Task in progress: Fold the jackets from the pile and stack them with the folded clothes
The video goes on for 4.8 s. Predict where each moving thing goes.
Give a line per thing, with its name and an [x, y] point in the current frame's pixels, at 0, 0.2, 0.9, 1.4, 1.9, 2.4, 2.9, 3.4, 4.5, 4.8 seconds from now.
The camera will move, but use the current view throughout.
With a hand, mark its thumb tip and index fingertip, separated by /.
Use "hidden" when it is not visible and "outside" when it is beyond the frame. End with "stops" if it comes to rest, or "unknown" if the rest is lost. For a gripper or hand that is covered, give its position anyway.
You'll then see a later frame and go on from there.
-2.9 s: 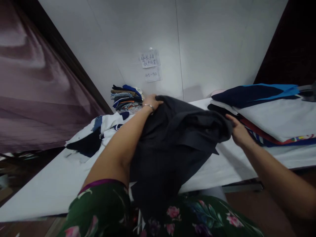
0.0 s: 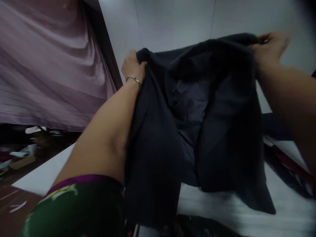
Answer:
dark gray suit jacket: [195, 118] [192, 135] [188, 152] [188, 153] [188, 156] [190, 158] stops
left hand: [145, 62]/[137, 57] [159, 91]/[152, 84] [176, 202]/[171, 190] [175, 181]/[175, 182] [195, 171]/[193, 174] [192, 146]/[187, 143] [183, 147]/[183, 148] [184, 149]/[183, 149] [210, 163]/[211, 160] [204, 158]/[196, 153]

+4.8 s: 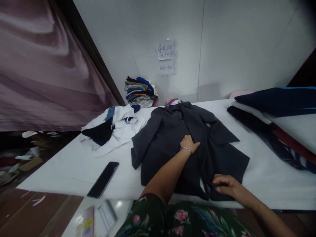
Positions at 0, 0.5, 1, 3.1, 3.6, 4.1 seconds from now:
left hand: [199, 143]/[192, 139] [191, 143]/[189, 142] [191, 142]/[190, 142] [152, 131]/[153, 133] [157, 128]/[157, 128] [174, 132]/[172, 131]
right hand: [215, 188]/[216, 191] [217, 188]/[218, 191] [219, 188]/[219, 189] [234, 178]/[232, 174] [230, 179]/[227, 176] [229, 180]/[225, 176]

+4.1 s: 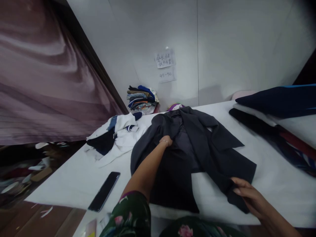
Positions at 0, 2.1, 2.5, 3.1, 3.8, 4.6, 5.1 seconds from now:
dark gray suit jacket: [184, 151] hidden [183, 141] [185, 141] [186, 138] [190, 155] [191, 165]

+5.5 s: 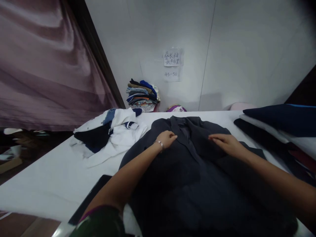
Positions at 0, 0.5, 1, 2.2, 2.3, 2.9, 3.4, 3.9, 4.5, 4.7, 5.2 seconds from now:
dark gray suit jacket: [195, 172] [195, 161] [191, 159] [194, 169] [195, 169] [197, 165] [196, 167] [198, 167] [187, 164] stops
left hand: [176, 136]/[174, 138] [172, 121]/[172, 121] [169, 116]/[168, 117] [152, 150]/[148, 144] [152, 161]/[144, 151] [162, 184]/[153, 171] [144, 195]/[147, 175] [143, 200]/[146, 181] [140, 193]/[144, 181] [153, 199]/[146, 181] [154, 201]/[146, 180]
right hand: [213, 139]/[207, 138] [199, 117]/[199, 118] [195, 120]/[196, 116] [201, 178]/[198, 168] [201, 177]/[199, 168] [205, 178]/[201, 170] [179, 168]/[169, 156] [176, 165]/[172, 159] [176, 167]/[172, 160] [175, 168]/[171, 160] [171, 167]/[169, 161]

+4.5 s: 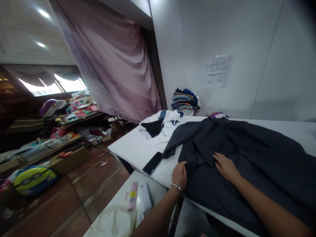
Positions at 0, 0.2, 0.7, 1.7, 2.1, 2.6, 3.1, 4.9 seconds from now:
dark gray suit jacket: [230, 161] [229, 161] [230, 162] [243, 169] [241, 167] [241, 168] [241, 168] hidden
left hand: [185, 168]/[187, 162] [194, 176]/[189, 162] [195, 179]/[189, 162] [173, 178]/[180, 166] [167, 182]/[169, 180] [167, 173]/[169, 171] [186, 154]/[182, 151] unknown
right hand: [217, 163]/[212, 156] [216, 164]/[211, 155] [211, 161]/[209, 157] [255, 194]/[245, 190] [268, 214]/[259, 211] outside/[261, 222] [232, 191]/[225, 182] [212, 163]/[211, 155]

